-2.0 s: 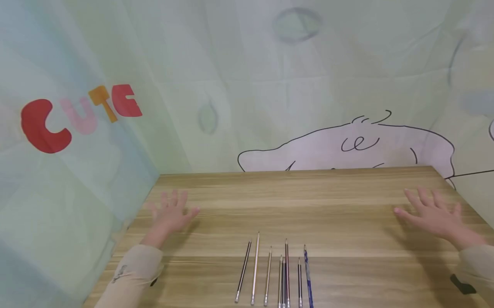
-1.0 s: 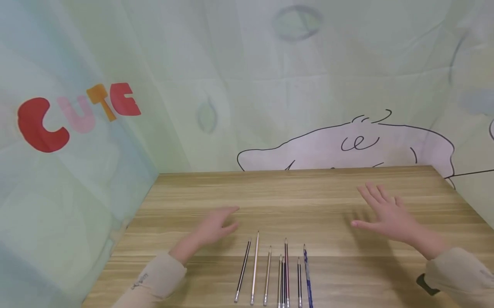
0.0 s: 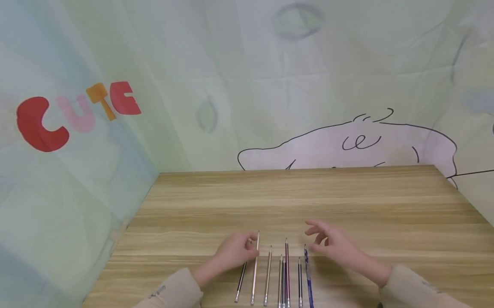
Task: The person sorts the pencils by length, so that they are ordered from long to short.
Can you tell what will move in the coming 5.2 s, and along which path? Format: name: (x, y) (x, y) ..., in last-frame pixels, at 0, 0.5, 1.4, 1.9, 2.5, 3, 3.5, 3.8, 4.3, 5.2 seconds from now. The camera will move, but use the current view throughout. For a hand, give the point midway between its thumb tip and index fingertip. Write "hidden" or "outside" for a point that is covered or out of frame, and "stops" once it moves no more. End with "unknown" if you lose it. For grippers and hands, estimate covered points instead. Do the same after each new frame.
yellow pencil: (255, 267) (255, 267) (256, 267) (256, 267) (256, 267) (256, 266) (256, 267) (257, 267) (259, 260) (277, 227)
red and black striped pencil: (287, 272) (287, 272) (288, 272) (289, 272) (290, 273) (294, 273) (296, 273) (297, 270) (297, 258) (292, 227)
left hand: (249, 245) (251, 249) (251, 250) (251, 249) (250, 249) (250, 249) (250, 249) (250, 248) (251, 248) (267, 218)
right hand: (296, 232) (282, 246) (275, 252) (274, 252) (276, 249) (277, 250) (278, 251) (279, 253) (282, 245) (280, 215)

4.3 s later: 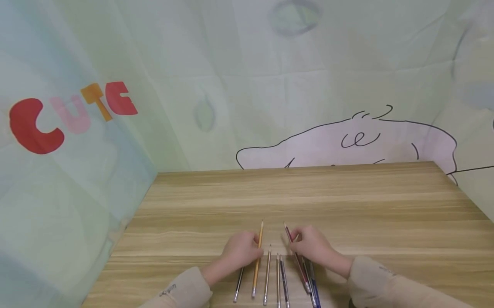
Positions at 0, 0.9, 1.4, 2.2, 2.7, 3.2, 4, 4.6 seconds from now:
yellow pencil: (258, 259) (276, 226) (279, 224) (278, 222) (275, 212) stops
red and black striped pencil: (296, 258) (290, 226) (289, 224) (288, 223) (286, 214) (283, 210) stops
left hand: (250, 247) (266, 218) (269, 214) (270, 213) (266, 206) stops
right hand: (281, 244) (279, 214) (277, 212) (276, 210) (274, 203) stops

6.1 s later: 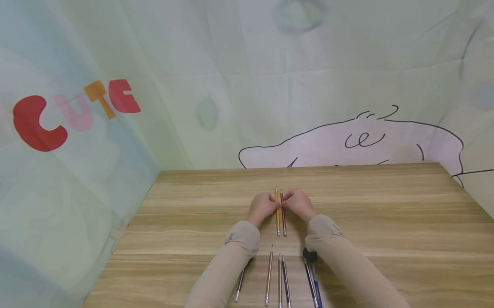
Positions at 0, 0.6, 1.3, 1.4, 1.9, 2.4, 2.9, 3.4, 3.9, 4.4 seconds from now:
left hand: (268, 204) (267, 204) (264, 206) (263, 204) (255, 201) (249, 206) (243, 219) (240, 234) (240, 246) (241, 254)
right hand: (273, 203) (273, 202) (276, 197) (277, 196) (281, 194) (290, 200) (297, 218) (300, 237) (301, 254) (299, 258)

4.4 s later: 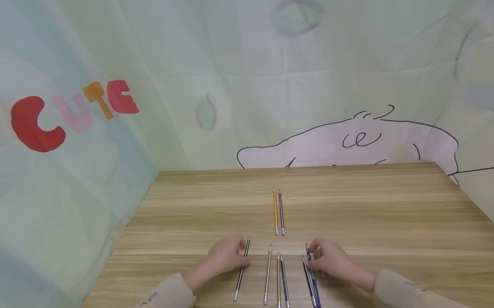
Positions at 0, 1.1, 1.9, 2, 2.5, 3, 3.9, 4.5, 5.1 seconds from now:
long black pencil: (242, 269) (242, 270) (243, 263) (245, 261) (253, 250) (264, 239) (279, 231) (284, 233) (284, 234)
blue patterned pencil: (313, 276) (318, 276) (319, 273) (319, 270) (316, 255) (307, 238) (295, 229) (291, 232) (291, 233)
left hand: (240, 254) (238, 256) (240, 249) (241, 247) (247, 236) (256, 226) (270, 219) (275, 221) (275, 222)
right hand: (297, 257) (298, 258) (299, 258) (299, 256) (298, 241) (293, 227) (283, 217) (279, 219) (279, 220)

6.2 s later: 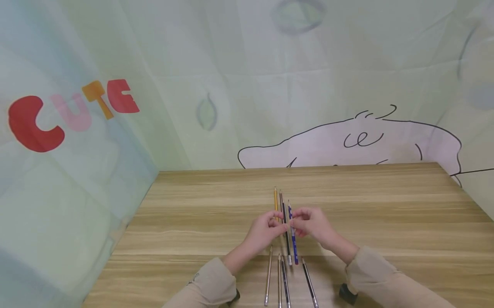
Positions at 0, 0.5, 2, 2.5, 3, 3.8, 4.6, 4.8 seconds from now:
long black pencil: (286, 233) (287, 227) (288, 210) stops
blue patterned pencil: (293, 232) (296, 228) (305, 214) (306, 214) (307, 214) (306, 214) (302, 208) (301, 209)
left hand: (278, 221) (278, 216) (279, 201) (279, 204) stops
right hand: (280, 219) (283, 215) (295, 203) (295, 203) (296, 202) (295, 201) (291, 197) (289, 198)

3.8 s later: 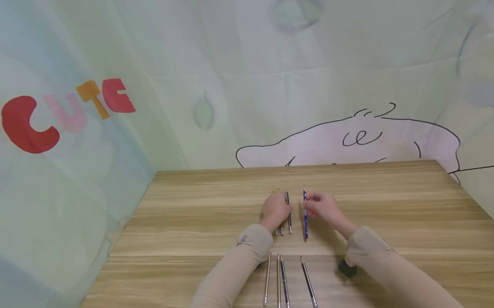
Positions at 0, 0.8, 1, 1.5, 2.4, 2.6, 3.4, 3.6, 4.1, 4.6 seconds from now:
left hand: (278, 207) (278, 206) (278, 206) (279, 206) (280, 205) (280, 206) (281, 205) (281, 204) (280, 200) (269, 194)

